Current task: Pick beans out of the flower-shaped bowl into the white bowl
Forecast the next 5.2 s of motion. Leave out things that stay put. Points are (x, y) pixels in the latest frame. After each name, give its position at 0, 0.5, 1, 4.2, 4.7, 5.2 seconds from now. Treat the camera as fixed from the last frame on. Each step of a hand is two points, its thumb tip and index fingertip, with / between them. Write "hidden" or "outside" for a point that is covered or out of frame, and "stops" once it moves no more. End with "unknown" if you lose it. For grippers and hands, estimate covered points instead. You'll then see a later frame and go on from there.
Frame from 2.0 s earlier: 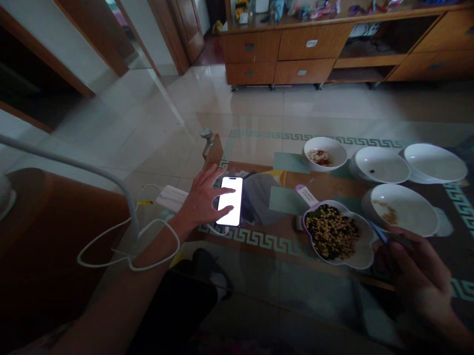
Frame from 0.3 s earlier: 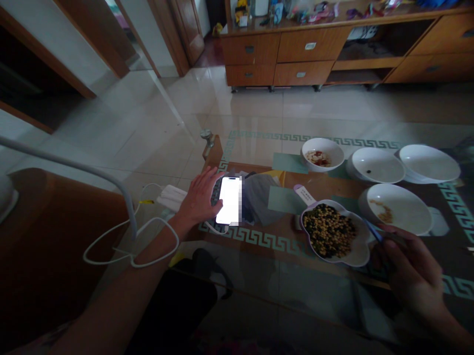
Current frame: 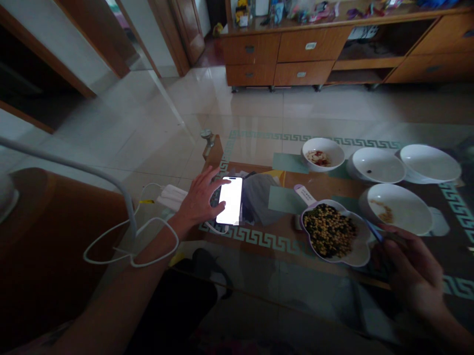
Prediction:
small blue-handled utensil: (376, 234) (375, 233) (376, 233) (400, 253) (396, 250) (395, 251)
left hand: (222, 202)/(228, 183) (225, 206)/(231, 191) (221, 199)/(230, 181) (314, 330)/(300, 325) stops
right hand: (384, 242)/(381, 229) (384, 241)/(382, 230) (383, 242)/(381, 230) (363, 249)/(402, 268) (360, 249)/(397, 266) (361, 248)/(395, 265)

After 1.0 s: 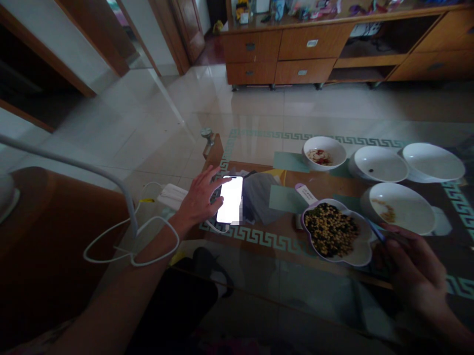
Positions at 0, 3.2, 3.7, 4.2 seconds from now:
small blue-handled utensil: (378, 233) (402, 252) (398, 250) (397, 250)
left hand: (221, 198)/(230, 180) (315, 329)/(301, 324) stops
right hand: (385, 241)/(383, 229) (364, 248)/(404, 268) (361, 248)/(399, 265) (362, 248)/(397, 265)

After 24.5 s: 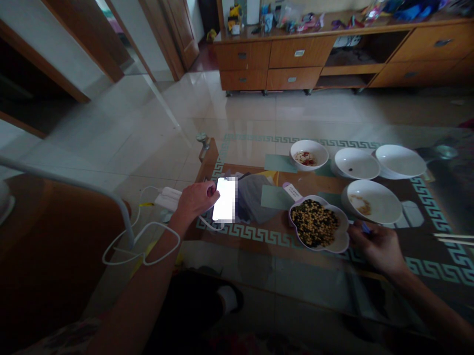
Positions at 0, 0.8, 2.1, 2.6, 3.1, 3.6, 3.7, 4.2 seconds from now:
left hand: (215, 193)/(212, 195) (224, 199)/(212, 195) (212, 188)/(210, 194) (215, 193)/(212, 194) (225, 195)/(212, 195) (222, 193)/(211, 195) (224, 195)/(212, 195) (222, 192)/(212, 195)

